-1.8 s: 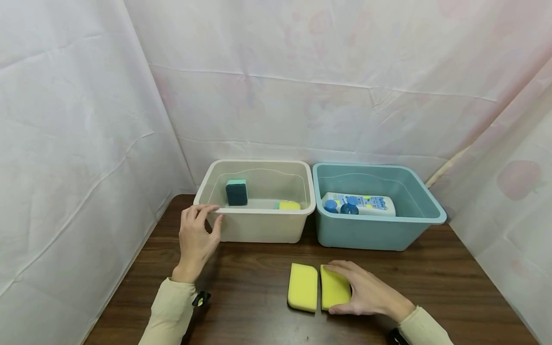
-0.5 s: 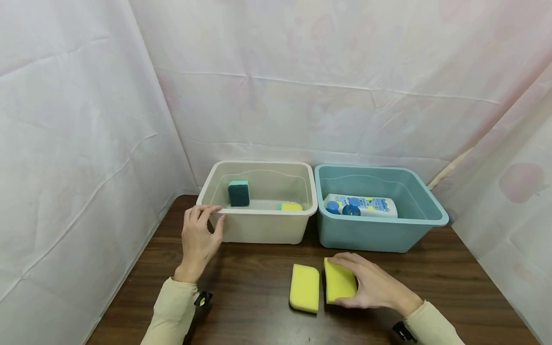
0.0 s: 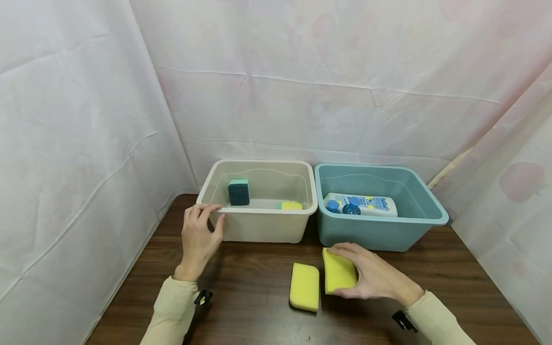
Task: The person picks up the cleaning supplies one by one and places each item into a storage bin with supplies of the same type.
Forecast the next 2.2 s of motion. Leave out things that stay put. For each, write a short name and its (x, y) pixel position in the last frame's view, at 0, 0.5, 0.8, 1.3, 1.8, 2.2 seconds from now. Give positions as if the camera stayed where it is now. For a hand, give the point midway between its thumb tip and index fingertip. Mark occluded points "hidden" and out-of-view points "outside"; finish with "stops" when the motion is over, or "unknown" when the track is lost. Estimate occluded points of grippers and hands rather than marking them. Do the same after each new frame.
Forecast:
yellow sponge: (339, 271) (340, 262) (338, 255) (331, 242) (321, 222) (312, 203)
right hand: (330, 273) (330, 264) (328, 257) (322, 243) (312, 223) (303, 203)

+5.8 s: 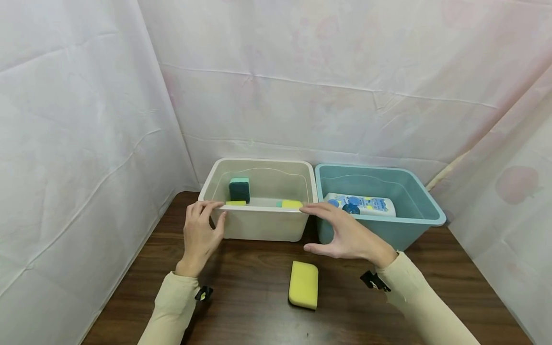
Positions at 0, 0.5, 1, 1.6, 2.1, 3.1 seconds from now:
yellow sponge: (304, 285) (304, 285) (304, 285) (304, 283) (304, 284) (307, 272)
right hand: (302, 230) (303, 252) (307, 271) (304, 286) (304, 291) (306, 277)

